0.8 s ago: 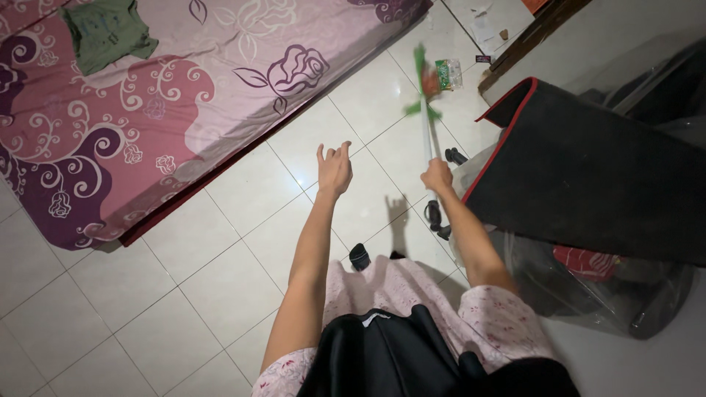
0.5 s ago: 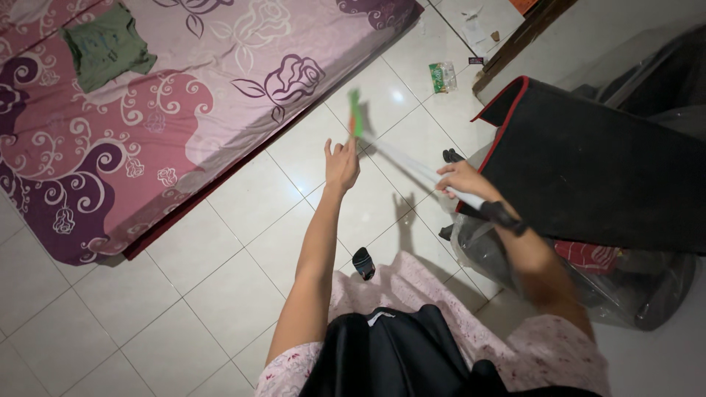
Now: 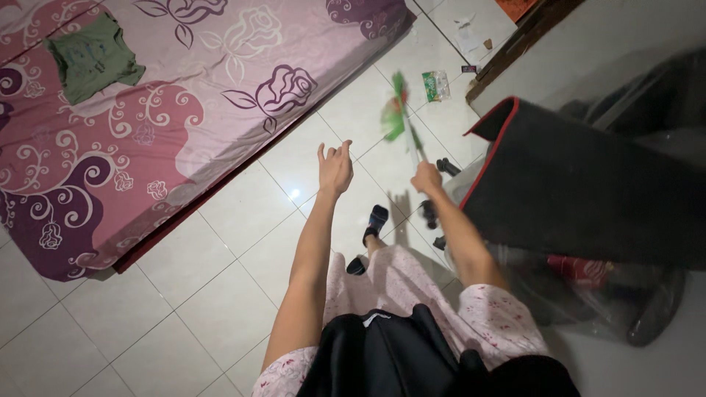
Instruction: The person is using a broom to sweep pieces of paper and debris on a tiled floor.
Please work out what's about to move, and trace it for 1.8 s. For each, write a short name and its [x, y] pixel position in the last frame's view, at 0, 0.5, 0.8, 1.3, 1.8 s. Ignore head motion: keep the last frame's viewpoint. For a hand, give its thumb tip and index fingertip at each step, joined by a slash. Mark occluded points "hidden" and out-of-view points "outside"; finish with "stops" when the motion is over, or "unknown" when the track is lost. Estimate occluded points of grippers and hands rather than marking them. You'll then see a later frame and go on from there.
green broom with white handle: [414, 151] [403, 143] [425, 100] [413, 94] [451, 16]
left hand: [345, 160]/[349, 144] [361, 101]/[366, 82] [367, 88]/[370, 70] [378, 62]/[380, 44] [379, 5]/outside
right hand: [413, 176]/[418, 170] [434, 153]/[430, 149] [433, 127]/[436, 130] [429, 103]/[430, 107] [448, 44]/[450, 41]

